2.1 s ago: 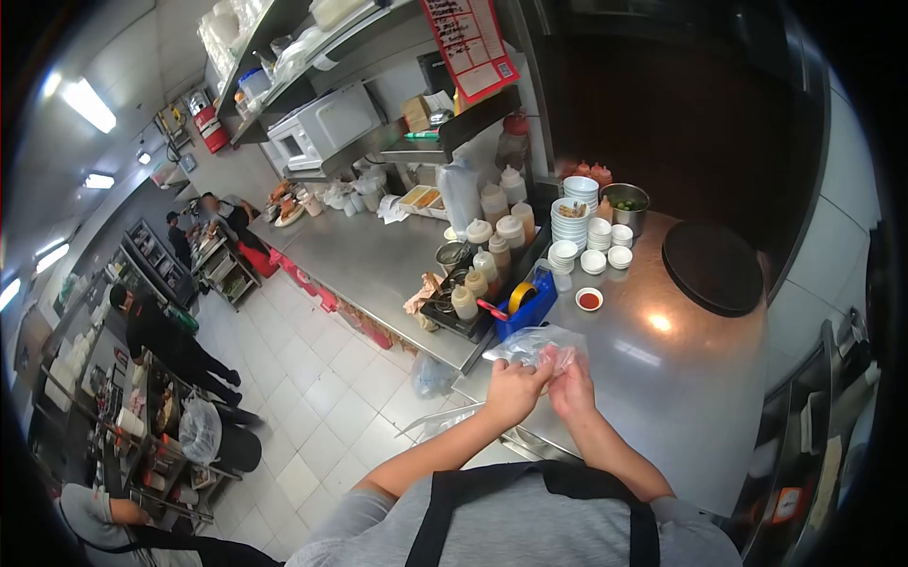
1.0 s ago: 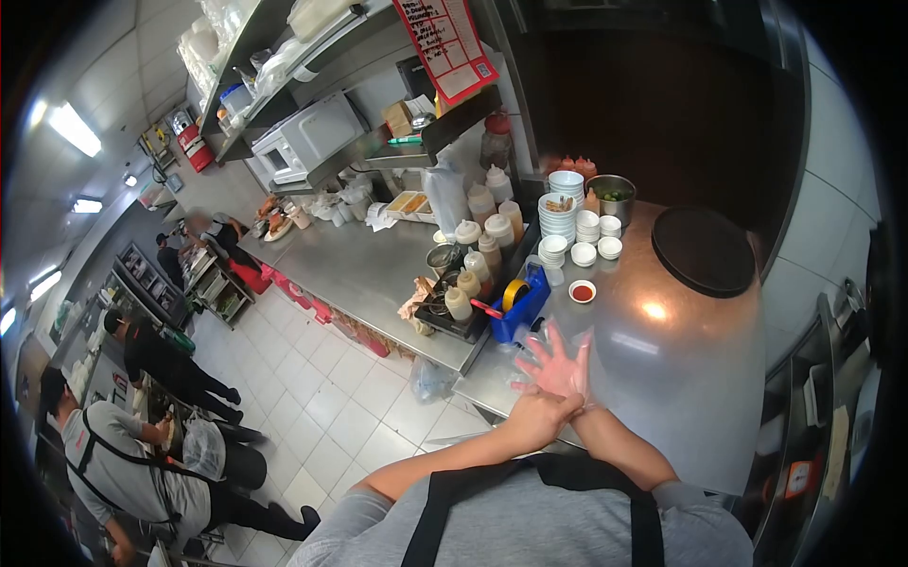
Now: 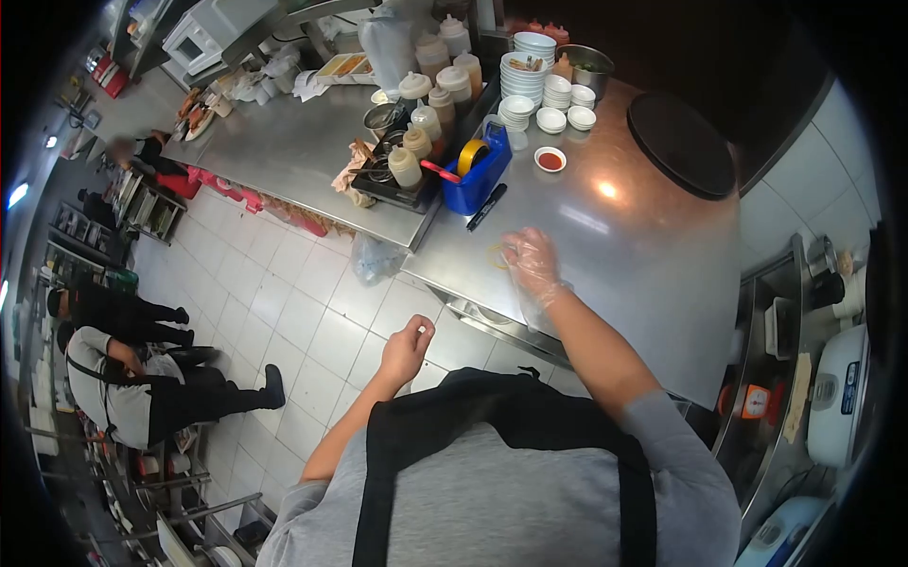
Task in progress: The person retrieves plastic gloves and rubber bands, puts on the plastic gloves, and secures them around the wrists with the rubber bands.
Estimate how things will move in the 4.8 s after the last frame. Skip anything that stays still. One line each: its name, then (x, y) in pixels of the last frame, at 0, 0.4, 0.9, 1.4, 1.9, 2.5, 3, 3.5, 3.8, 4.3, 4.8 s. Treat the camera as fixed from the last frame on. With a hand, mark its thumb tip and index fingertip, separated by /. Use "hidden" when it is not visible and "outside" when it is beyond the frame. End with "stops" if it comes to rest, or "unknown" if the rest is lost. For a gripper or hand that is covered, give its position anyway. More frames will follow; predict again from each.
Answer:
clear plastic glove: (531, 269) (537, 258) (527, 266) (550, 328) (528, 298) (532, 261) (542, 242) (523, 279) (503, 281) (487, 292) (483, 298)
clear plastic glove: hidden hidden hidden hidden hidden hidden hidden (428, 351) (431, 286) (412, 293) (410, 322)
yellow rubber band: (501, 255) (506, 254) (476, 247) (514, 303) (557, 313) (551, 283) (562, 282) (562, 300) (518, 295) (505, 310) (502, 324)
left hand: (432, 331)/(428, 329) (440, 314)/(435, 308) (481, 257)/(481, 250) (510, 286)/(509, 290) (506, 321)/(505, 316) (573, 343)/(563, 335) (561, 317)/(562, 308) (400, 186)/(454, 215) (305, 210)/(337, 180) (390, 323)/(379, 312) (376, 329)/(372, 323)
right hand: (510, 252)/(510, 240) (515, 239)/(515, 238) (495, 237)/(493, 225) (533, 306)/(490, 299) (595, 224)/(463, 208) (589, 199)/(515, 178) (595, 179)/(513, 152) (486, 250)/(471, 249) (450, 256)/(450, 251) (437, 271)/(436, 268) (439, 283)/(442, 280)

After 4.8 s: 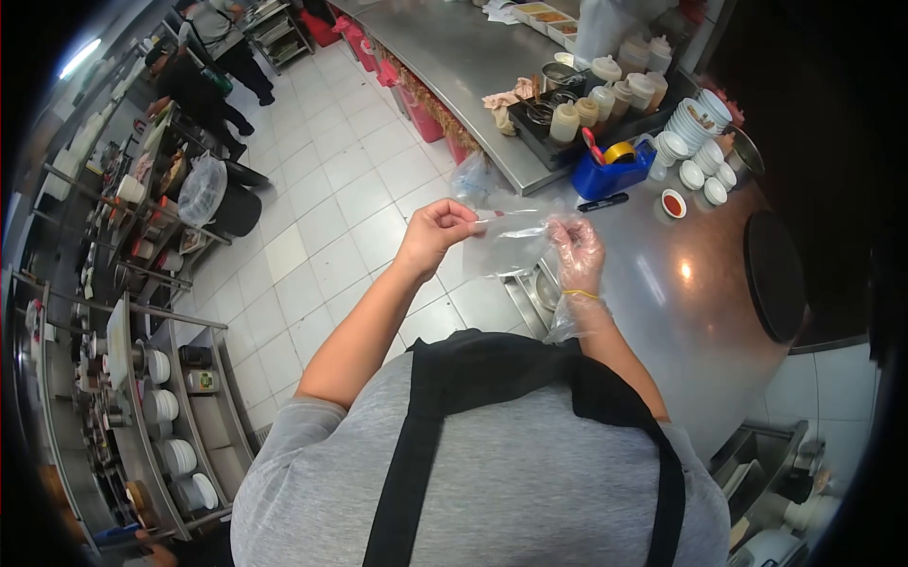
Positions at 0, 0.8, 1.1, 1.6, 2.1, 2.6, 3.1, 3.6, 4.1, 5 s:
clear plastic glove: (579, 264) (574, 258) (576, 259) (607, 247) (602, 240) (685, 224) (725, 38) outside (590, 36) (730, 176)
clear plastic glove: (508, 241) (513, 247) (510, 251) (561, 219) (566, 196) (458, 194) (436, 216) (393, 138) (476, 126) (674, 135)
yellow rubber band: (580, 295) (576, 282) (578, 286) (599, 270) (601, 248) (685, 250) (739, 68) outside (613, 47) (736, 200)
left hand: (477, 227)/(476, 220) (488, 241)/(486, 230) (472, 212)/(470, 216) (496, 133)/(502, 111) (511, 143)/(515, 114) (459, 182)/(464, 178) (436, 207)/(435, 207) (413, 165)/(409, 163) (541, 4)/outside unknown
right hand: (552, 227)/(555, 226) (553, 216)/(556, 230) (557, 217)/(558, 231) (608, 206)/(606, 217) (614, 197)/(609, 201) (676, 177)/(673, 185) (692, 8)/(692, 2) outside (534, 35)/(518, 12) (716, 134)/(709, 134)

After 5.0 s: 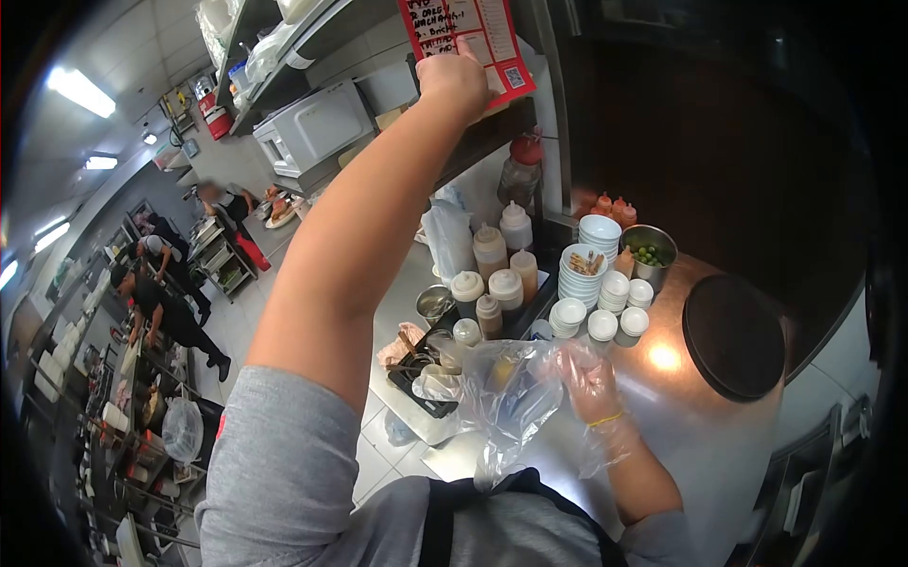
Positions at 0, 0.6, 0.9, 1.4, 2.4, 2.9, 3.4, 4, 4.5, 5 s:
clear plastic glove: (593, 394) (587, 393) (585, 394) (587, 394) (408, 141) (431, 123) (312, 359) (370, 414) (364, 392) (551, 155)
clear plastic glove: (508, 394) (494, 396) (493, 395) (494, 396) (336, 435) (293, 423) (272, 421) (329, 436) (384, 469) (349, 458)
yellow rubber band: (606, 420) (600, 418) (597, 419) (600, 419) (409, 138) (446, 126) (331, 393) (382, 441) (372, 427) (567, 186)
white marker pen: hidden hidden hidden hidden hidden (395, 109) (309, 343) (372, 412) (431, 284) (520, 104)
left hand: (494, 90)/(458, 39) (495, 99)/(456, 45) (495, 97)/(457, 45) (497, 99)/(452, 48) (324, 424)/(331, 429) (291, 407)/(292, 408) (321, 383)/(303, 360) (377, 435)/(390, 433) (389, 465)/(397, 480) (342, 430)/(355, 448)
right hand: (562, 355)/(554, 359) (554, 358)/(547, 356) (547, 366)/(554, 346) (553, 363)/(552, 353) (404, 168)/(397, 166) (402, 121)/(398, 112) (292, 351)/(293, 325) (355, 361)/(350, 377) (366, 313)/(355, 339) (560, 57)/(515, 95)

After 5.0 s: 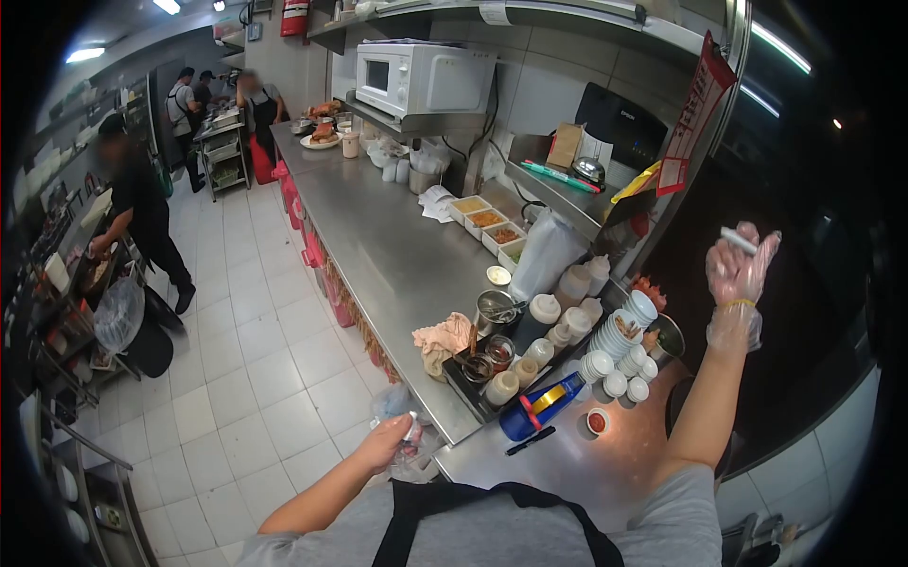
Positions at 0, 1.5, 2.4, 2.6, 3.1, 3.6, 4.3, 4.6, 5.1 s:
clear plastic glove: (738, 281) (703, 193) (599, 397) (575, 425) (563, 459) (514, 363) (602, 186) (575, 212) (546, 446)
clear plastic glove: (409, 448) (411, 446) (404, 399) (377, 416) (365, 443) (411, 432) (386, 381) (395, 381) (485, 400)
yellow rubber band: (736, 303) (703, 211) (624, 419) (607, 443) (597, 498) (533, 408) (616, 199) (605, 299) (558, 467)
white marker pen: (739, 240) (705, 163) (560, 379) (540, 402) (488, 456) (441, 375) hidden hidden hidden
left hand: (410, 415)/(416, 438) (415, 417)/(422, 440) (501, 435)/(481, 405) (499, 451)/(478, 422) (432, 454)/(447, 440) (385, 360)/(411, 385) (353, 324)/(383, 322) (370, 314)/(394, 290) (434, 372)/(438, 355)
right hand: (773, 235)/(746, 237) (703, 152)/(705, 155) (546, 385)/(556, 373) (518, 421)/(529, 407) (492, 469)/(513, 462) (455, 324)/(471, 332) (568, 171)/(563, 163) (520, 194)/(537, 180) (511, 420)/(510, 416)

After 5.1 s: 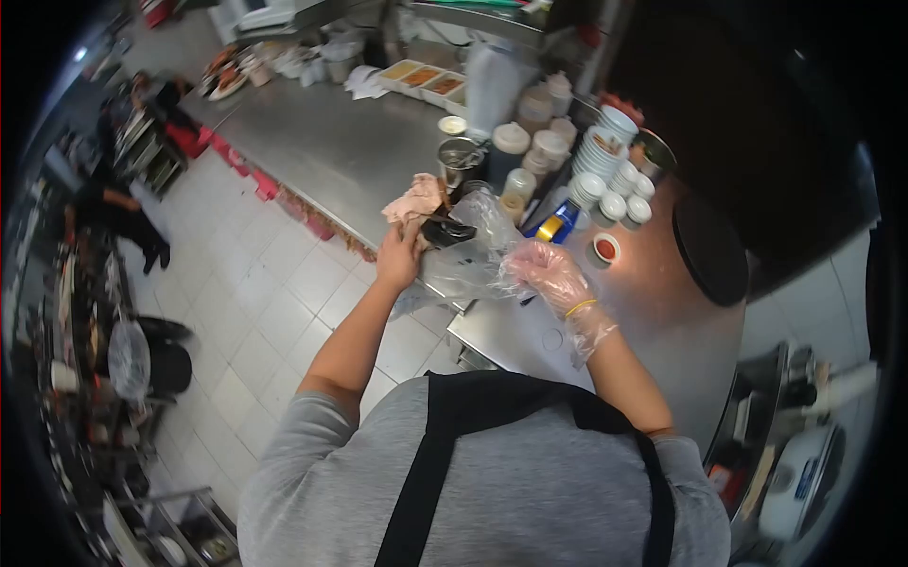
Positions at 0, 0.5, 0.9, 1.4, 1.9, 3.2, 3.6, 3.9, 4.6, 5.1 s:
clear plastic glove: (559, 286) (594, 300) (558, 277) (487, 322) (481, 305) (436, 379) (424, 391) (425, 405) (433, 386) (476, 369)
clear plastic glove: (474, 252) (506, 292) (437, 303) (402, 329) (413, 323) (354, 364) (353, 352) (347, 366) (333, 359) (340, 258)
yellow rubber band: (579, 308) (615, 307) (578, 305) (506, 344) (501, 324) (473, 392) (468, 400) (471, 408) (457, 381) (521, 394)
left hand: (417, 244)/(414, 224) (477, 251)/(483, 209) (405, 283)/(400, 284) (417, 351)/(406, 346) (373, 355)/(369, 352) (311, 352)/(341, 314) (334, 320)/(353, 299) (315, 313)/(331, 295) (234, 377)/(301, 222) (200, 255)/(263, 100)
right hand: (510, 266)/(508, 262) (541, 300)/(537, 292) (505, 261)/(506, 249) (446, 312)/(453, 308) (430, 291)/(440, 290) (388, 391)/(383, 388) (381, 402)/(379, 397) (385, 426)/(381, 422) (363, 386)/(342, 410) (412, 362)/(411, 331)

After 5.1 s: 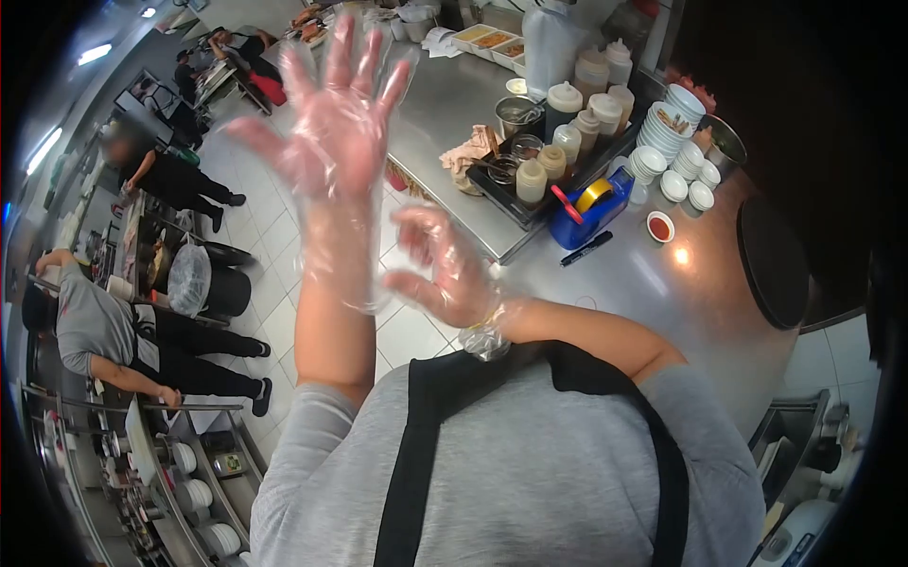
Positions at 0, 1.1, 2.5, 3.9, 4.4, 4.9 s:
clear plastic glove: (451, 275) (602, 341) (597, 318) (535, 334) (512, 279) (494, 285)
clear plastic glove: (338, 153) (489, 294) (505, 286) (495, 266) (462, 201) (454, 179)
yellow rubber band: (494, 313) (611, 372) (599, 369) (583, 363) (530, 317) (522, 291)
thin orange rubber band: (585, 302) (588, 300) (543, 284) (458, 297) (430, 240) (363, 258)
left hand: (223, 132)/(292, 42) (528, 294)/(545, 278) (555, 264)/(560, 274) (554, 303)/(566, 223) (519, 203)/(509, 154) (349, 118)/(478, 53)
right hand: (387, 252)/(395, 226) (569, 336)/(584, 309) (551, 295)/(563, 288) (481, 343)/(473, 315) (453, 264)/(468, 256) (437, 253)/(413, 267)

